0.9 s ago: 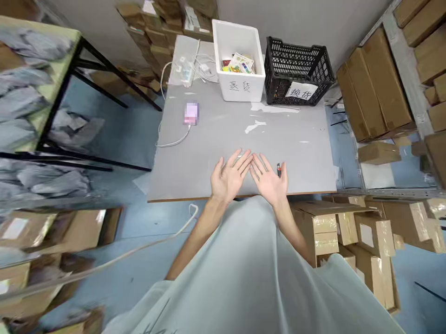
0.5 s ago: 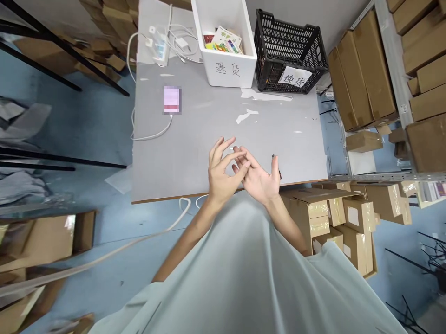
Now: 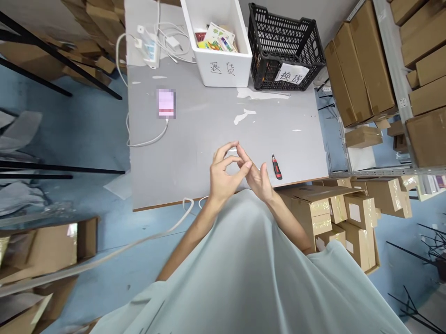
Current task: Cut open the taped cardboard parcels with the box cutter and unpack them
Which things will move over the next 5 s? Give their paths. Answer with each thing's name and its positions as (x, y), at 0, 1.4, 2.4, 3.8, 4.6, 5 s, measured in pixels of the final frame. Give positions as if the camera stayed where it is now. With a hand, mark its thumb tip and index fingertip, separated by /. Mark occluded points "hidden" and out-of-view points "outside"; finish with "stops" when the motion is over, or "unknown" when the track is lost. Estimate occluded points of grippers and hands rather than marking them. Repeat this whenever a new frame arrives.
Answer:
small narrow taped cardboard parcel: hidden hidden hidden (313, 223) (331, 224) (309, 170)
left hand: (249, 162)/(246, 164) (220, 159)/(229, 164) (200, 177)/(217, 180) (316, 213)/(317, 207) (326, 221)/(328, 214) (303, 183)/(304, 173)
right hand: (264, 158)/(231, 144) (232, 155)/(214, 142) (219, 176)/(209, 160) (315, 225)/(319, 230) (337, 232)/(340, 237) (321, 184)/(326, 177)

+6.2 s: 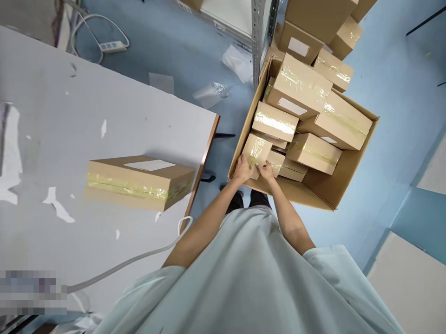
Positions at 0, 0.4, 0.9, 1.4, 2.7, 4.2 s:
small taped cardboard parcel: (256, 153) (269, 156) outside (107, 234) (125, 222) (125, 222)
small taped cardboard parcel: (275, 122) (275, 122) hidden hidden (270, 127) (122, 241)
left hand: (252, 167)/(245, 154) (259, 166)/(256, 152) (36, 308)/outside (124, 243)/(115, 237) (261, 136)/(252, 122) (48, 283)/(29, 276)

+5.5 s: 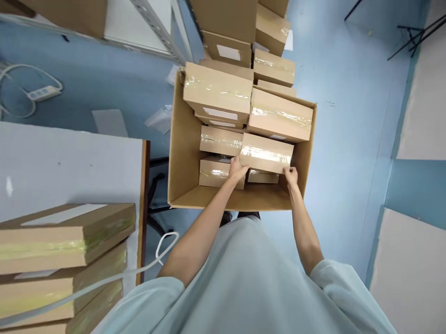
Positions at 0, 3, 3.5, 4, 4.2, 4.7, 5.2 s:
medium taped cardboard parcel: (266, 153) outside stops
long taped cardboard parcel: (280, 116) (281, 119) (280, 122) (275, 141) (274, 164) (183, 210) hidden
left hand: (248, 165)/(241, 154) (234, 130)/(233, 120) (260, 145)/(252, 126) unknown
right hand: (286, 165)/(288, 170) (289, 125)/(292, 121) (299, 135)/(303, 133) (296, 164)/(296, 164) (298, 184)/(298, 182) (258, 215)/(272, 190) unknown

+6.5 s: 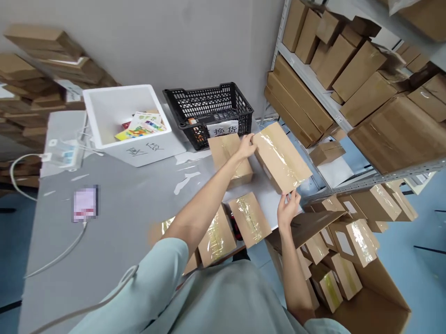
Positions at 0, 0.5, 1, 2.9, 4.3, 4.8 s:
small narrow taped cardboard parcel: (249, 219) (249, 219) hidden (193, 168) stops
small taped cardboard parcel: (167, 238) (167, 238) (178, 246) (118, 193) (129, 185) (123, 186)
medium taped cardboard parcel: (229, 158) (224, 159) stops
long taped cardboard parcel: (281, 158) (257, 148) (244, 147) (244, 147) (244, 147) (251, 147)
left hand: (254, 146)/(256, 136) (235, 153)/(234, 141) (167, 253)/(153, 256) (184, 215)/(183, 209) (139, 205)/(116, 200) (220, 176)/(213, 164)
right hand: (284, 192)/(290, 185) (262, 175)/(266, 172) unknown

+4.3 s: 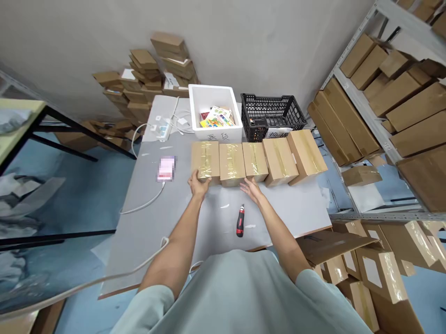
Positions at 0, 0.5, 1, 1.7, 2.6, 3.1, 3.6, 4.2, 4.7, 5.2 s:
medium taped cardboard parcel: (279, 161) (281, 159) (285, 173) (285, 173) (285, 173) (285, 176) (278, 151) stops
long taped cardboard parcel: (306, 155) (308, 154) (317, 172) (311, 205) (196, 229) (197, 229) (206, 217) (202, 228) (200, 229) (218, 238)
left hand: (211, 179)/(196, 170) (278, 172)/(273, 160) (300, 194)/(293, 184) (297, 224)/(293, 217) (164, 238)/(164, 229) (244, 220)/(244, 208) (255, 212)/(252, 201) (164, 227)/(150, 222) (173, 252)/(170, 228) unknown
right hand: (242, 177)/(252, 174) (303, 164)/(321, 159) (305, 195)/(316, 192) (338, 194)/(337, 198) (243, 234)/(246, 234) (278, 186)/(287, 183) (286, 161)/(289, 158) (247, 233)/(252, 217) (232, 247)/(244, 226) (254, 215)/(257, 222)

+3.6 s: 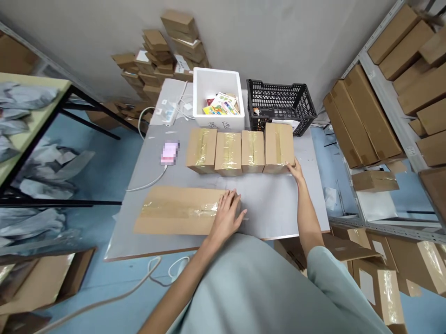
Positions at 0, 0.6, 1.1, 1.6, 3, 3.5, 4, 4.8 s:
long taped cardboard parcel: (187, 211) (191, 217) (194, 214) (213, 224) (232, 209) (211, 215) (209, 221) (216, 215)
left hand: (244, 209)/(242, 197) (151, 213)/(140, 206) (157, 238)/(161, 213) unknown
right hand: (286, 158)/(291, 155) (232, 229)/(242, 212) (214, 242)/(232, 221) (242, 211)/(247, 219) (259, 227)/(261, 217) (234, 244)/(246, 218) (245, 211)/(251, 209) (239, 234)/(246, 221)

